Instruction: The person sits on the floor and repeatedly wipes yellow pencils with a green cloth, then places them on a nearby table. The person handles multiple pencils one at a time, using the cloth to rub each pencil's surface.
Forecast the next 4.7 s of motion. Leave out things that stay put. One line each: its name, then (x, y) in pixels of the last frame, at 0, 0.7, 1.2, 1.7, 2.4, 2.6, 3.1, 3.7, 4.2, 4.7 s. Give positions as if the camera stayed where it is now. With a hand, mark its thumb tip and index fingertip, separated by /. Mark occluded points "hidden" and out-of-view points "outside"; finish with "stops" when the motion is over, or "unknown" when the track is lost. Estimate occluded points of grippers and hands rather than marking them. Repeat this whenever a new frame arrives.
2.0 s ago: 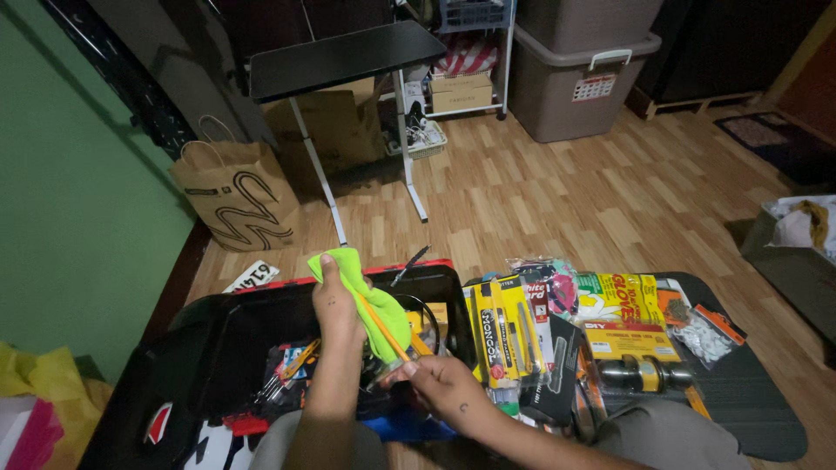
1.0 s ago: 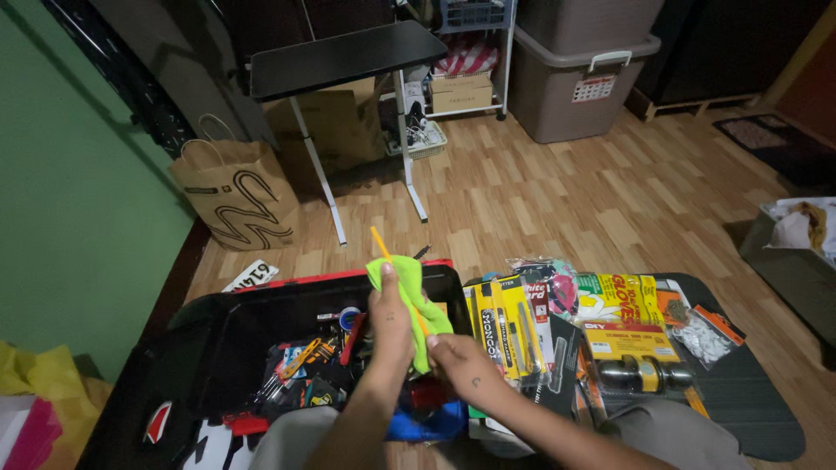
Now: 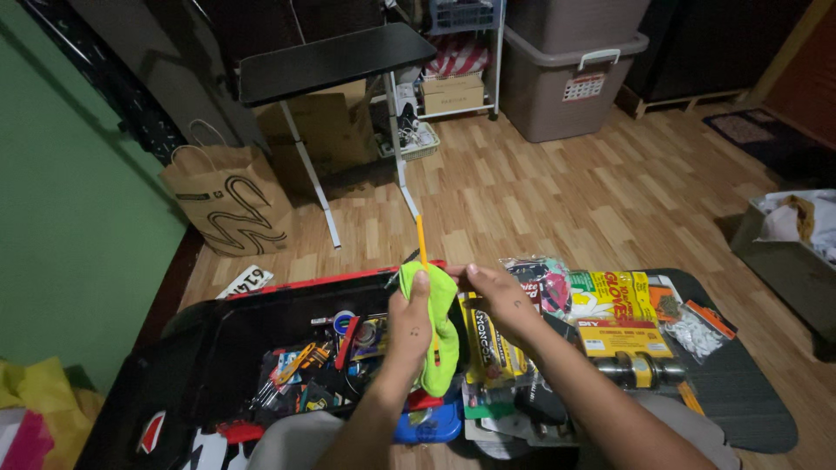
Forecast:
lime green cloth: (438, 324) (465, 321) (454, 321) (459, 340) (480, 352) (483, 357) (501, 354) (504, 349) (459, 328) (455, 317)
yellow pencil: (426, 281) (469, 275) (471, 285) (478, 262) (486, 273) (495, 271) (517, 270) (540, 264) (526, 280) (461, 289)
left hand: (421, 271)/(448, 276) (459, 259)/(479, 264) (446, 273)/(472, 277) (460, 283)/(479, 285) (480, 279)/(487, 299) (490, 286)/(488, 305) (505, 301)/(497, 316) (507, 309)/(498, 321) (429, 275)/(453, 279) (430, 273)/(448, 265)
right hand: (470, 268)/(446, 275) (469, 241)/(456, 253) (485, 252)/(481, 250) (475, 260)/(473, 261) (486, 244)/(482, 265) (498, 238)/(495, 260) (528, 226)/(519, 244) (571, 209)/(559, 227) (534, 224)/(526, 240) (448, 286)/(462, 289)

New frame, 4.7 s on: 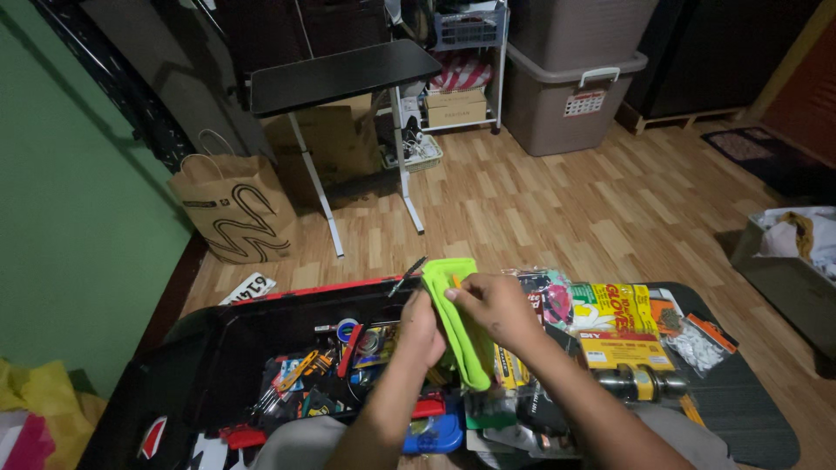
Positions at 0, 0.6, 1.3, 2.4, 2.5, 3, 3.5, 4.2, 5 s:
lime green cloth: (456, 324) (457, 324) (412, 310) (396, 304) (397, 305) (399, 316) (411, 305) (395, 310) (406, 304)
left hand: (432, 279)/(449, 272) (439, 274)/(458, 278) (372, 257)/(405, 270) (349, 257)/(388, 254) (351, 256)/(390, 255) (355, 254)/(384, 272) (374, 254)/(408, 271) (353, 247)/(390, 262) (387, 247)/(401, 266)
right hand: (449, 292)/(463, 295) (460, 293)/(463, 285) (418, 355)/(404, 323) (413, 329)/(405, 327) (414, 328)/(405, 327) (432, 314)/(399, 332) (397, 378)/(391, 334) (409, 345)/(399, 349) (400, 358)/(398, 354)

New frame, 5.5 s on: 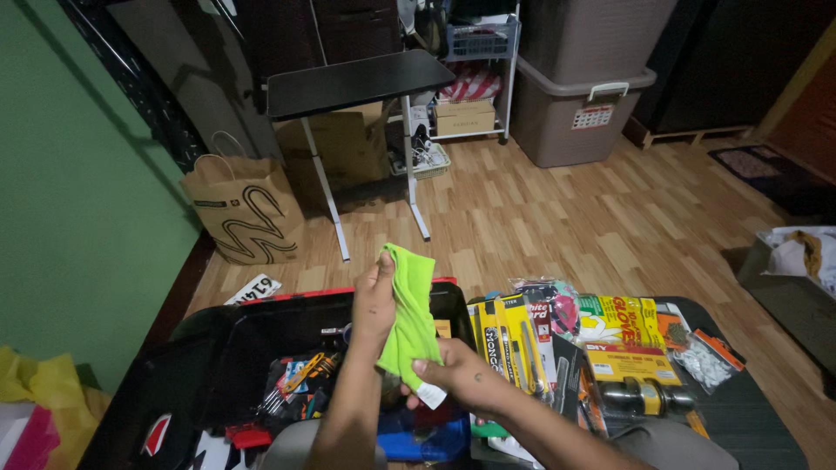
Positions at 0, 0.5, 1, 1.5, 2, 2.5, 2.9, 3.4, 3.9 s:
lime green cloth: (410, 316) (412, 318) (412, 318) (411, 320) (423, 292) (418, 287) (392, 278) (387, 277) (452, 302)
yellow pencil: hidden hidden hidden (403, 252) (411, 251) (417, 280) (396, 280) (396, 277) (439, 260)
left hand: (384, 256)/(414, 272) (400, 257)/(413, 266) (392, 253)/(409, 265) (391, 263)/(415, 267) (402, 254)/(419, 253) (411, 265)/(418, 251) (372, 256)/(382, 242) (354, 259)/(363, 248) (438, 278)/(454, 283)
right hand: (414, 361)/(402, 366) (407, 367)/(400, 372) (411, 363)/(402, 368) (430, 361)/(411, 368) (428, 344)/(423, 331) (429, 341)/(426, 325) (449, 312)/(449, 317) (452, 320)/(455, 313) (455, 314)/(456, 311)

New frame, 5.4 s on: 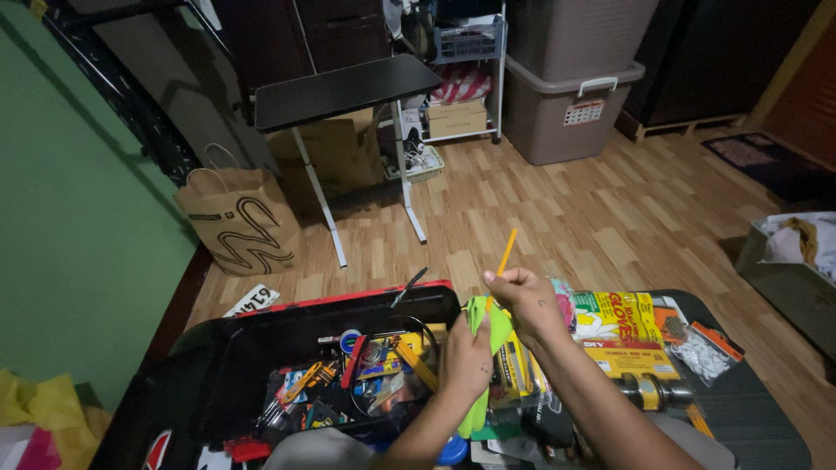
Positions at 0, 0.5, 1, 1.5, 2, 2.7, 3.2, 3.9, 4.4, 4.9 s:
lime green cloth: (486, 352) (492, 355) (474, 352) (454, 319) (417, 303) (427, 307) (405, 303) (426, 305) (429, 307) (423, 304)
yellow pencil: (499, 272) (534, 266) (532, 273) (458, 316) (471, 345) (482, 351) (482, 353) (485, 292) (493, 304) (487, 302)
left hand: (484, 314)/(485, 312) (493, 328)/(486, 325) (474, 308)/(474, 314) (426, 287)/(456, 287) (383, 272)/(411, 262) (405, 278)/(430, 277) (367, 270)/(396, 259) (380, 271)/(422, 259) (391, 273)/(425, 264) (387, 273)/(417, 263)
right hand: (487, 275)/(498, 283) (539, 247)/(539, 256) (541, 251)/(540, 256) (457, 322)/(464, 322) (453, 337)/(462, 350) (458, 334)/(468, 352) (460, 339)/(466, 352) (483, 296)/(483, 293) (490, 289)/(494, 314) (483, 288)/(498, 317)

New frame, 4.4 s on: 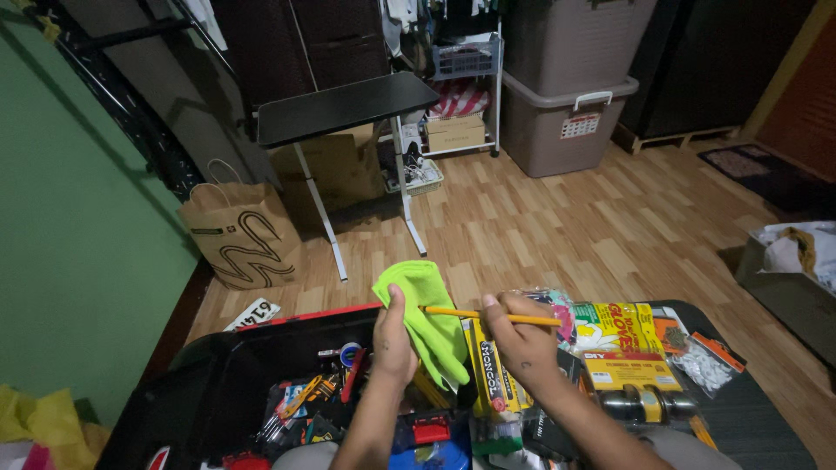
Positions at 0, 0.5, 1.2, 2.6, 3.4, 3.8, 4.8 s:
lime green cloth: (428, 320) (422, 317) (394, 315) (428, 354) stops
yellow pencil: (490, 315) (484, 313) (478, 298) (506, 279) (646, 301) (745, 338) (752, 423)
left hand: (390, 285)/(424, 277) (386, 286)/(416, 276) (365, 283)/(387, 279) (437, 289)/(440, 284) (575, 279)/(577, 273) (663, 291)/(661, 285) (720, 386)/(711, 358)
right hand: (487, 300)/(491, 325) (480, 299)/(496, 328) (480, 309)/(480, 299) (555, 277)/(547, 264) (729, 332)/(718, 323) (833, 395)/(827, 387) outside

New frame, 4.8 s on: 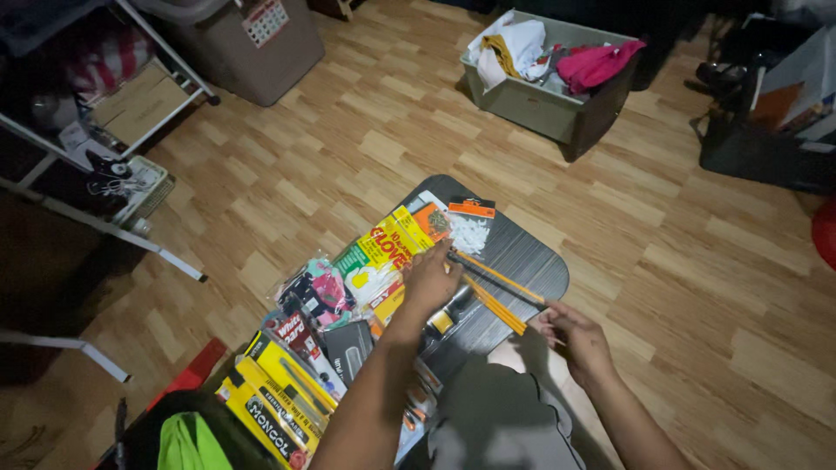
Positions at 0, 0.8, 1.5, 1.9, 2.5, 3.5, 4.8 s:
yellow pencil: (498, 278) (505, 296) (498, 293) (476, 276) (470, 276) hidden hidden
left hand: (460, 267)/(447, 240) (478, 265)/(462, 257) (469, 266)/(458, 253) (432, 255)/(421, 249) (420, 257)/(407, 250) (396, 286)/(391, 272) outside
right hand: (554, 316)/(547, 302) (548, 331)/(538, 320) (541, 324)/(536, 313) (490, 287)/(487, 275) (487, 290)/(477, 274) (467, 274)/(465, 268) outside

